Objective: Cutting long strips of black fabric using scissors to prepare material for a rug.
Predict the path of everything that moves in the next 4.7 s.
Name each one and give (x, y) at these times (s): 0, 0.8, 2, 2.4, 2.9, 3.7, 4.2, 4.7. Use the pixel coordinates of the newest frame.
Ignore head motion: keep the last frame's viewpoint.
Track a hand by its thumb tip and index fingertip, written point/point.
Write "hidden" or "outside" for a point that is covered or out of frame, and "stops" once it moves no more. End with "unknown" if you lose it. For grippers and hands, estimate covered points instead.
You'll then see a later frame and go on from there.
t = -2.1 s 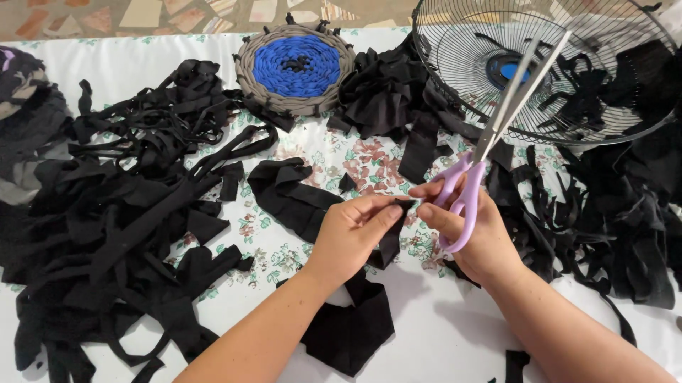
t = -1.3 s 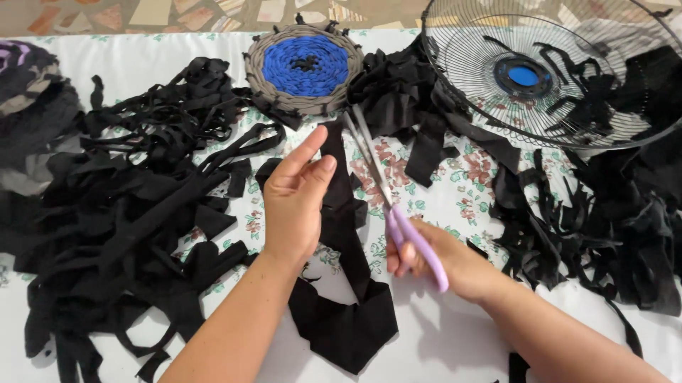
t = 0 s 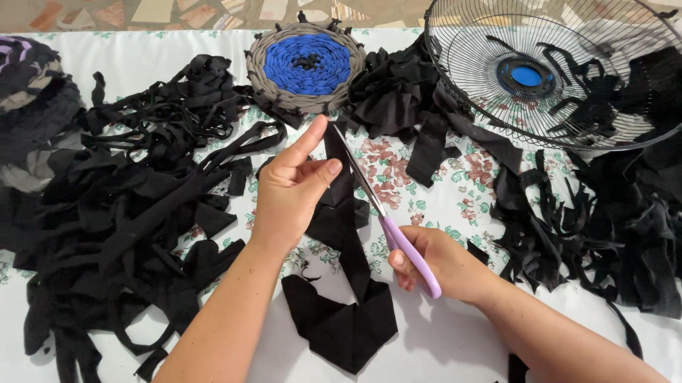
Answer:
purple-handled scissors: (384, 218) (380, 217) (381, 217) (383, 218) (385, 215) (446, 160) (454, 159) (457, 157)
narrow black fabric strip: (339, 181) (331, 187) (338, 201) (336, 202) (335, 204) (393, 226) (411, 211) (398, 202)
left hand: (337, 167)/(322, 122) (326, 151)/(306, 136) (328, 155)/(307, 149) (323, 153)/(300, 144) (330, 158)/(304, 147) (443, 276)/(435, 272) (288, 165)/(273, 138) (322, 181)/(318, 167)
right hand: (383, 255)/(390, 262) (382, 257)/(390, 264) (383, 257)/(392, 264) (385, 256)/(397, 266) (389, 255)/(405, 263) (458, 185)/(447, 171) (462, 190)/(451, 175) (411, 212)/(417, 206)

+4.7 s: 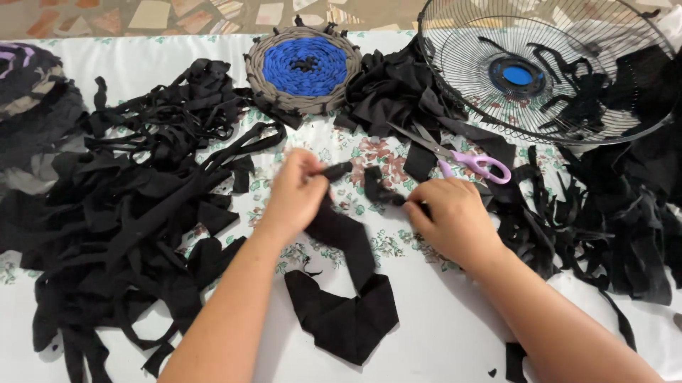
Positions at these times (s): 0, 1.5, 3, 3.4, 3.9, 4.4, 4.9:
narrow black fabric strip: (396, 199) (390, 222) (425, 233) (416, 227) (407, 199) (415, 200) (416, 206)
black fabric strip with wide end: (364, 298) (366, 304) (371, 306) (376, 308) (376, 300) stops
left hand: (322, 179)/(318, 165) (374, 197)/(354, 197) (397, 216)/(396, 234) (397, 217)/(396, 220) (395, 218)/(395, 214) (379, 227)/(405, 210) (370, 234)/(394, 228)
right hand: (409, 209)/(415, 203) (384, 185)/(373, 155) (439, 179)/(423, 195) (412, 212)/(402, 196) (413, 198)/(399, 193) (449, 172)/(438, 167) (469, 161)/(460, 157)

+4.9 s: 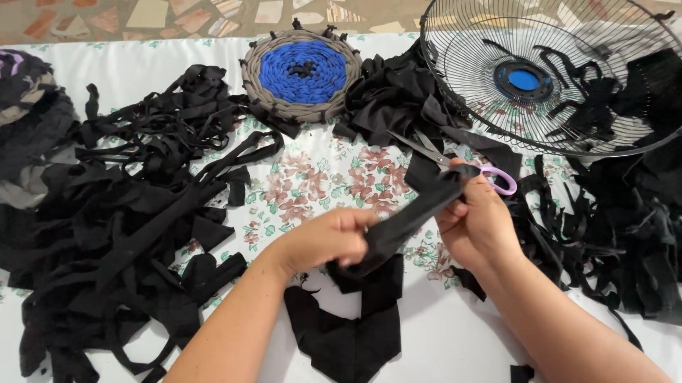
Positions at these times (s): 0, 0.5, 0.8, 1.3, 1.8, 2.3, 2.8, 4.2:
narrow black fabric strip: (410, 218) (405, 176) (369, 182) (388, 201) (379, 203) (383, 197) (354, 191) (348, 191)
left hand: (362, 247)/(387, 241) (330, 184)/(327, 194) (354, 192)/(358, 191) (378, 202)/(379, 202) (364, 194)/(368, 192) (370, 195)/(373, 214) (281, 147)/(296, 158) (226, 134)/(245, 143)
right hand: (465, 171)/(456, 167) (510, 152)/(499, 165) (458, 162)/(459, 144) (408, 204)/(402, 199) (400, 218)/(399, 210) (409, 222)/(405, 207) (411, 223)/(395, 215) (474, 172)/(486, 201)

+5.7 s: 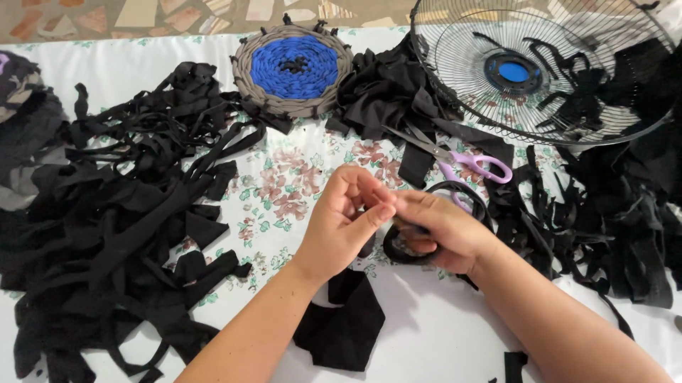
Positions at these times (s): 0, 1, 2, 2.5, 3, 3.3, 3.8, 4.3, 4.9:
left hand: (387, 208)/(376, 188) (389, 206)/(388, 191) (395, 210)/(389, 195) (388, 208)/(392, 201) (383, 208)/(389, 202) (365, 195)/(369, 192) (389, 205)/(394, 202) (386, 206)/(385, 201) (382, 203)/(384, 200)
right hand: (397, 200)/(385, 206) (411, 202)/(408, 202) (410, 201)/(406, 207) (412, 202)/(407, 209) (412, 198)/(407, 203) (419, 212)/(405, 175) (403, 209)/(399, 198) (401, 216)/(403, 208) (403, 209)/(398, 196)

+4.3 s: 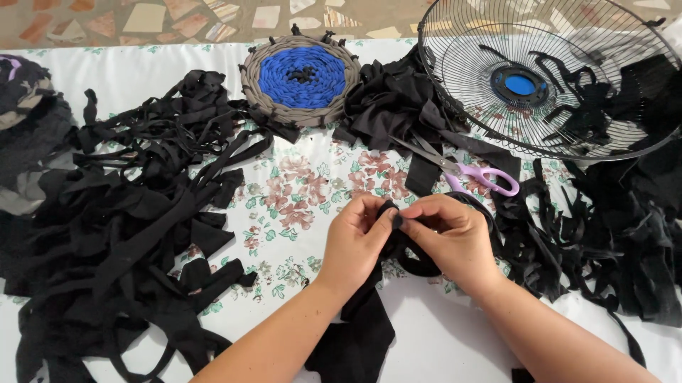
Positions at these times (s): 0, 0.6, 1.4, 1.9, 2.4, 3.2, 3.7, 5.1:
narrow black fabric strip: (418, 261) (419, 260) (419, 257) (414, 254) (403, 254) (398, 251) (417, 202) (403, 200)
left hand: (392, 214)/(391, 209) (388, 211)/(390, 208) (394, 223)/(402, 210) (397, 224)/(398, 210) (394, 223)/(396, 210) (385, 222)/(391, 217) (386, 221)/(385, 215) (368, 205)/(342, 158)
right hand: (407, 225)/(409, 216) (409, 218)/(404, 204) (406, 222)/(407, 214) (413, 215)/(414, 211) (409, 221)/(410, 218) (411, 220)/(404, 211) (463, 178)/(459, 176) (432, 202)/(431, 185)

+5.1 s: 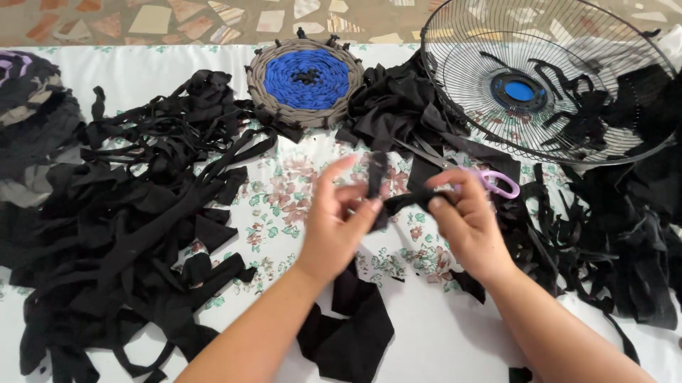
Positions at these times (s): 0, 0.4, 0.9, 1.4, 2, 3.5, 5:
narrow black fabric strip: (407, 200) (410, 216) (406, 218) (423, 216) (418, 217) (403, 225) (404, 227)
black fabric strip with wide end: (358, 316) (360, 317) (362, 319) (368, 310) (370, 303) (369, 313) (370, 312)
left hand: (372, 205)/(348, 158) (403, 240)/(403, 198) (416, 240)/(413, 208) (405, 223)/(409, 202) (385, 212)/(393, 204) (397, 221)/(392, 213) (394, 219)/(393, 197)
right hand: (435, 203)/(434, 186) (423, 212)/(415, 210) (419, 214)/(421, 210) (423, 220)/(411, 208) (437, 203)/(422, 197) (411, 224)/(409, 215) (409, 230)/(408, 223)

